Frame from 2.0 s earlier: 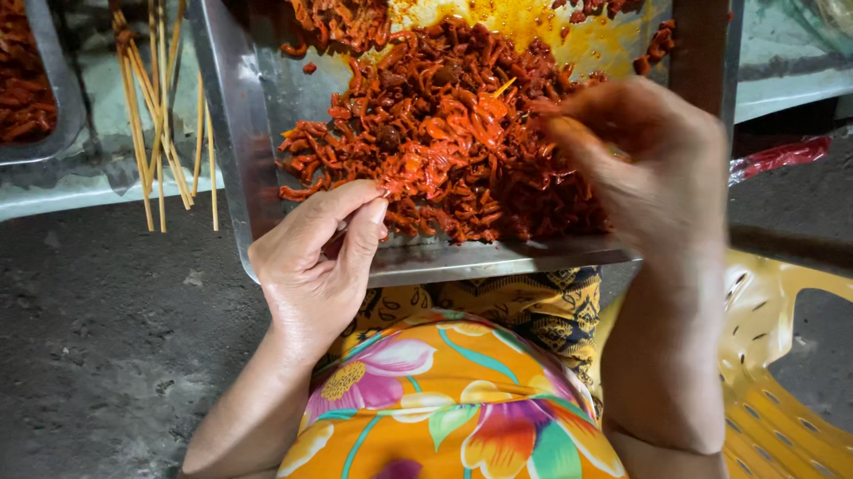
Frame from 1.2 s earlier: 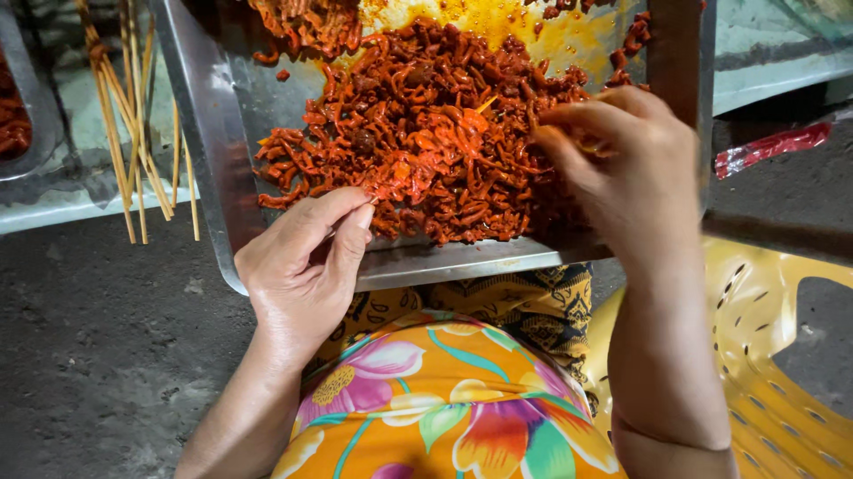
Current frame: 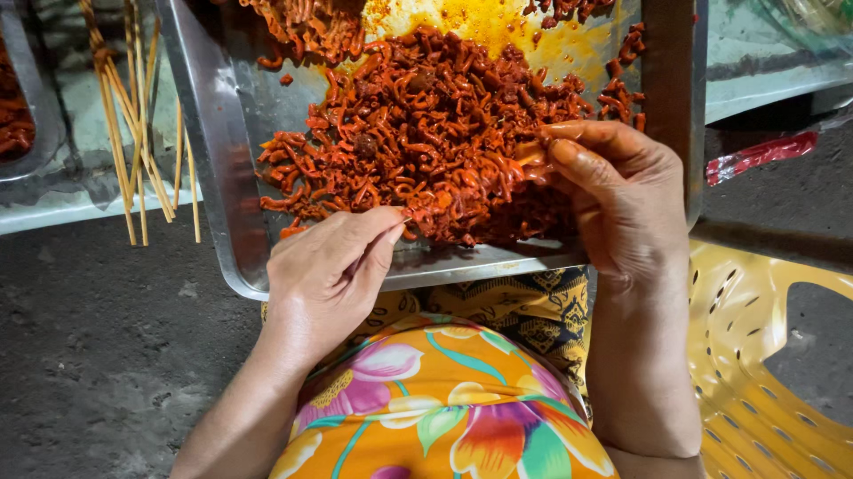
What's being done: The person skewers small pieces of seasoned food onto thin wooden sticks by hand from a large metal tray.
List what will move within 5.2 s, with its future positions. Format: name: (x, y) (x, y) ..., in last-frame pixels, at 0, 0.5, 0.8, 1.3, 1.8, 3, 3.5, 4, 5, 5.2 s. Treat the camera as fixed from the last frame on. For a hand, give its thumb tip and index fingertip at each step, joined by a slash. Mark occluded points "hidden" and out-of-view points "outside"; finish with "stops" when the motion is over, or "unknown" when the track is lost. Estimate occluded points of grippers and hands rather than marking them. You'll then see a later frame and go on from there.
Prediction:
wooden skewer loaded with red seasoned meat: (464, 190) (458, 182) (455, 181) (452, 176) (447, 173) (419, 149) stops
small strip of red seasoned meat: (536, 152) (526, 154) (526, 151) (515, 139) (506, 134) hidden hidden hidden hidden hidden
left hand: (399, 226)/(395, 212) (390, 222)/(386, 210) (390, 220)/(387, 211) (383, 217)/(379, 204) (380, 216)/(376, 204) (363, 209)/(357, 196) (360, 202)/(354, 191) stops
right hand: (567, 150)/(562, 132) (556, 154)/(554, 135) (555, 148)/(551, 129) (537, 146)/(547, 125) (525, 151)/(541, 145) (653, 137)/(662, 109) (513, 190)/(511, 173) (598, 171)/(608, 150) (579, 160)/(583, 142) (600, 161)/(606, 144)

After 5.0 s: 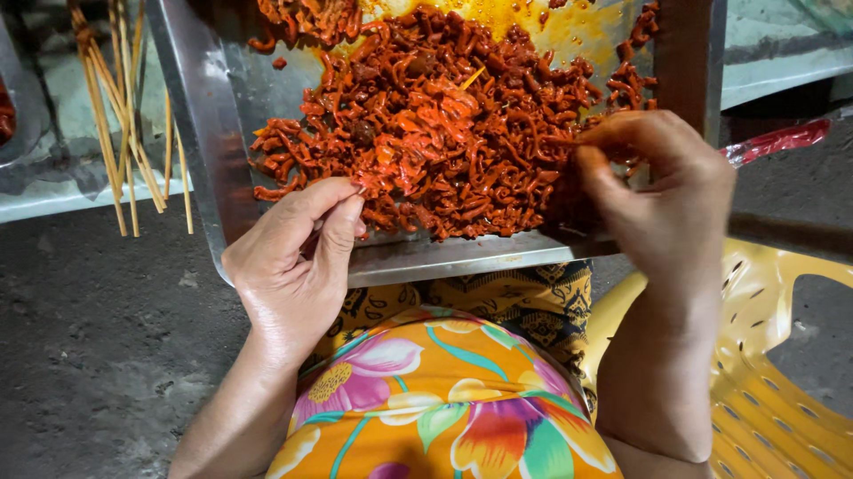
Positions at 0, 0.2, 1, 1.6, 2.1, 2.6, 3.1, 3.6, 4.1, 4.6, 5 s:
wooden skewer loaded with red seasoned meat: (417, 136) (415, 133) (416, 133) (420, 139) (425, 146) (457, 181) (455, 181) (453, 177) (452, 168) (446, 163) (439, 154)
small strip of red seasoned meat: hidden hidden hidden (566, 145) (539, 140) (542, 127) (530, 133) (512, 128) hidden hidden hidden
left hand: (353, 198)/(347, 186) (351, 198)/(344, 186) (355, 197)/(346, 183) (354, 200)/(347, 186) (364, 204)/(354, 189) (387, 219)/(383, 206) (388, 218)/(384, 205) (387, 216)/(383, 200) (384, 214)/(380, 201) (380, 210)/(374, 196) (377, 205)/(367, 191)
right hand: (583, 148)/(588, 129) (604, 149)/(611, 132) (536, 168)/(550, 146) (576, 150)/(586, 124) (566, 141)/(562, 127) (564, 146)/(568, 120) (558, 152)/(564, 124) (540, 156)/(550, 132) (550, 177)/(547, 125) (682, 135)/(700, 100) (629, 193)/(635, 166)

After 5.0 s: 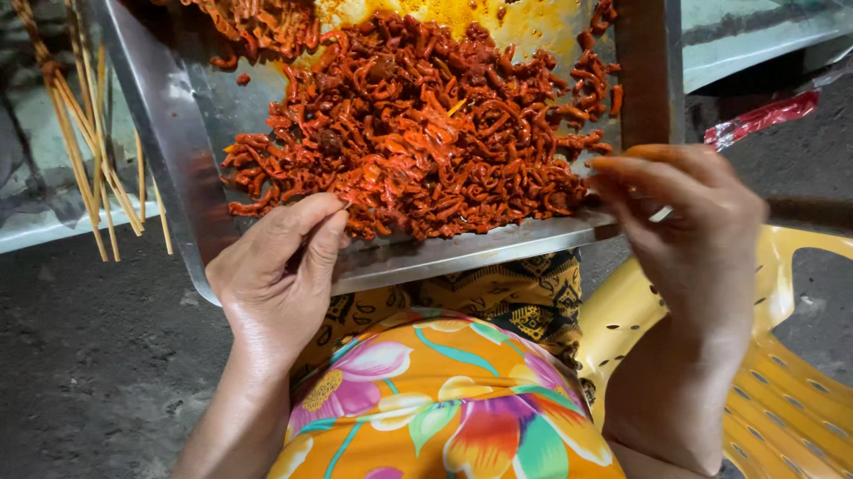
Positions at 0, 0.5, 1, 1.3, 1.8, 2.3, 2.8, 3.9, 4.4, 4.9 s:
wooden skewer loaded with red seasoned meat: (403, 157) (400, 156) (399, 153) (399, 156) (401, 157) (422, 182) (427, 183) (421, 178) (418, 173) (420, 183)
small strip of red seasoned meat: hidden hidden hidden hidden (562, 143) (511, 138) (495, 137) (485, 131) (478, 128) hidden
left hand: (343, 213)/(332, 200) (340, 213)/(333, 200) (342, 213)/(332, 200) (341, 216)/(330, 199) (339, 215)/(327, 199) (354, 227)/(347, 214) stops
right hand: (601, 183)/(604, 156) (584, 151)/(590, 134) (564, 162)/(576, 154) (554, 169)/(564, 158) (585, 168)/(586, 132) (524, 150)/(529, 118) (517, 151)/(523, 115) (505, 146)/(518, 121) (503, 154)/(513, 128) (497, 163)/(507, 129)

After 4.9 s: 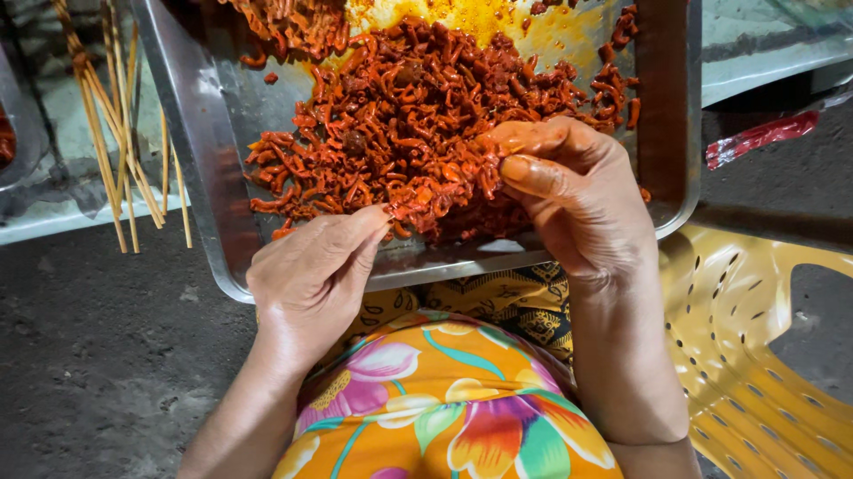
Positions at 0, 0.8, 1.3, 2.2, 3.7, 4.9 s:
wooden skewer loaded with red seasoned meat: (446, 185) (431, 159) (429, 163) (431, 162) (435, 168) (440, 175)
left hand: (382, 227)/(376, 213) (368, 215)/(362, 205) (365, 217)/(358, 204) (367, 217)/(360, 204) (370, 217)/(362, 204) (371, 223)/(364, 210)
right hand: (519, 169)/(530, 137) (580, 186)/(581, 154) (585, 195)/(584, 163) (554, 178)/(564, 157) (516, 198)/(510, 178) (554, 182)/(562, 166)

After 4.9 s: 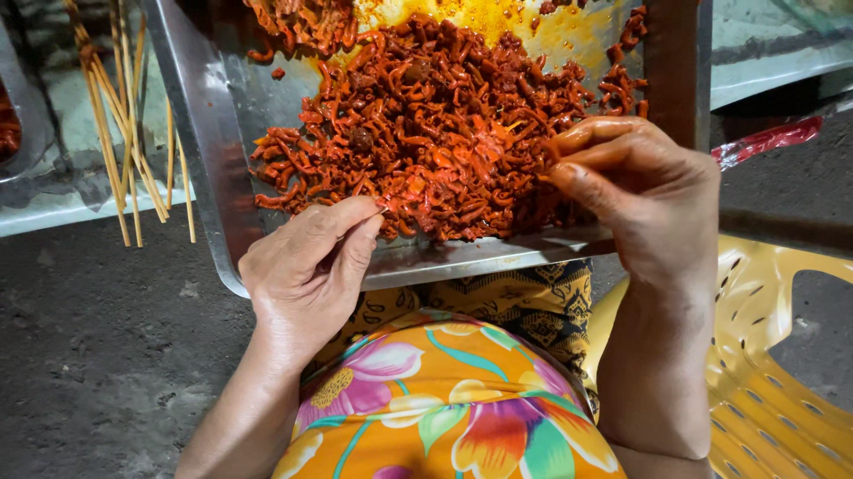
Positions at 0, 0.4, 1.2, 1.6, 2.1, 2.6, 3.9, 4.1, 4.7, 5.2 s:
wooden skewer loaded with red seasoned meat: (446, 168) (468, 194) (467, 186) (467, 183) (468, 182) (459, 180) (446, 165) (433, 155) (424, 147) (424, 151)
small strip of red seasoned meat: (550, 156) (549, 157) (530, 153) (528, 146) (534, 146) hidden hidden hidden hidden hidden
small strip of red seasoned meat: hidden hidden hidden hidden hidden hidden hidden hidden (501, 181) (545, 168)
left hand: (375, 215)/(368, 201) (394, 228)/(390, 216) (394, 223)/(390, 211) (393, 221)/(389, 209) (396, 224)/(388, 213) (390, 224)/(383, 216) (370, 214)/(365, 201) (362, 212)/(355, 198) (357, 207)/(350, 193) (354, 210)/(347, 197)
right hand: (562, 178)/(571, 162) (572, 165)/(600, 134) (549, 167)/(559, 145) (546, 153)/(558, 130) (546, 161)/(564, 142) (543, 184)/(551, 145) (591, 151)/(596, 132) (549, 197)/(552, 170) (512, 187)/(521, 174) (563, 163)/(565, 144)

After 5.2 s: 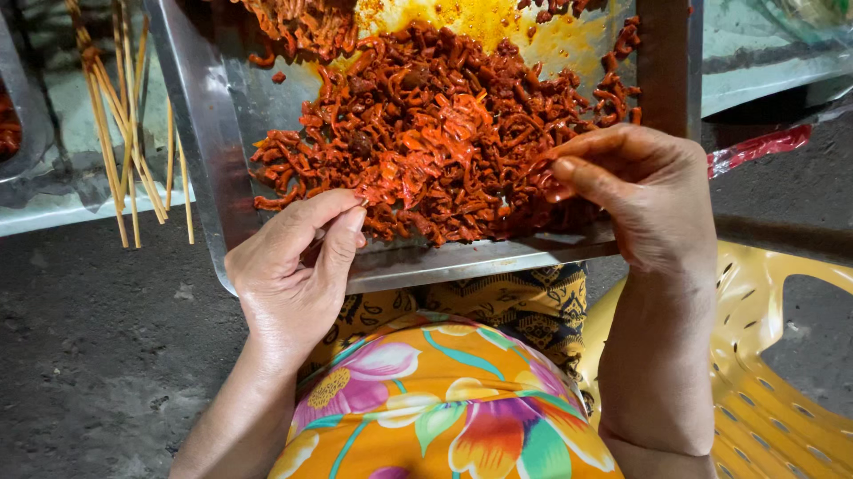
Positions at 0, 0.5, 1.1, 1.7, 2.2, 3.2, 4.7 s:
wooden skewer loaded with red seasoned meat: (425, 153) (427, 152) (438, 165) (460, 182) (456, 176) stops
small strip of red seasoned meat: (544, 170) (547, 166) (571, 148) (537, 136) (525, 138) (520, 128) (517, 137)
left hand: (356, 211)/(349, 197) (358, 210)/(352, 196) (368, 216)/(364, 203) (388, 224)/(381, 211) (382, 220)/(375, 208) stops
right hand: (561, 166)/(564, 147) (568, 163)/(589, 146) (607, 145)/(615, 124) (562, 136)/(567, 116) (548, 142)/(555, 122) (539, 134)/(552, 109) (540, 155)/(553, 128)

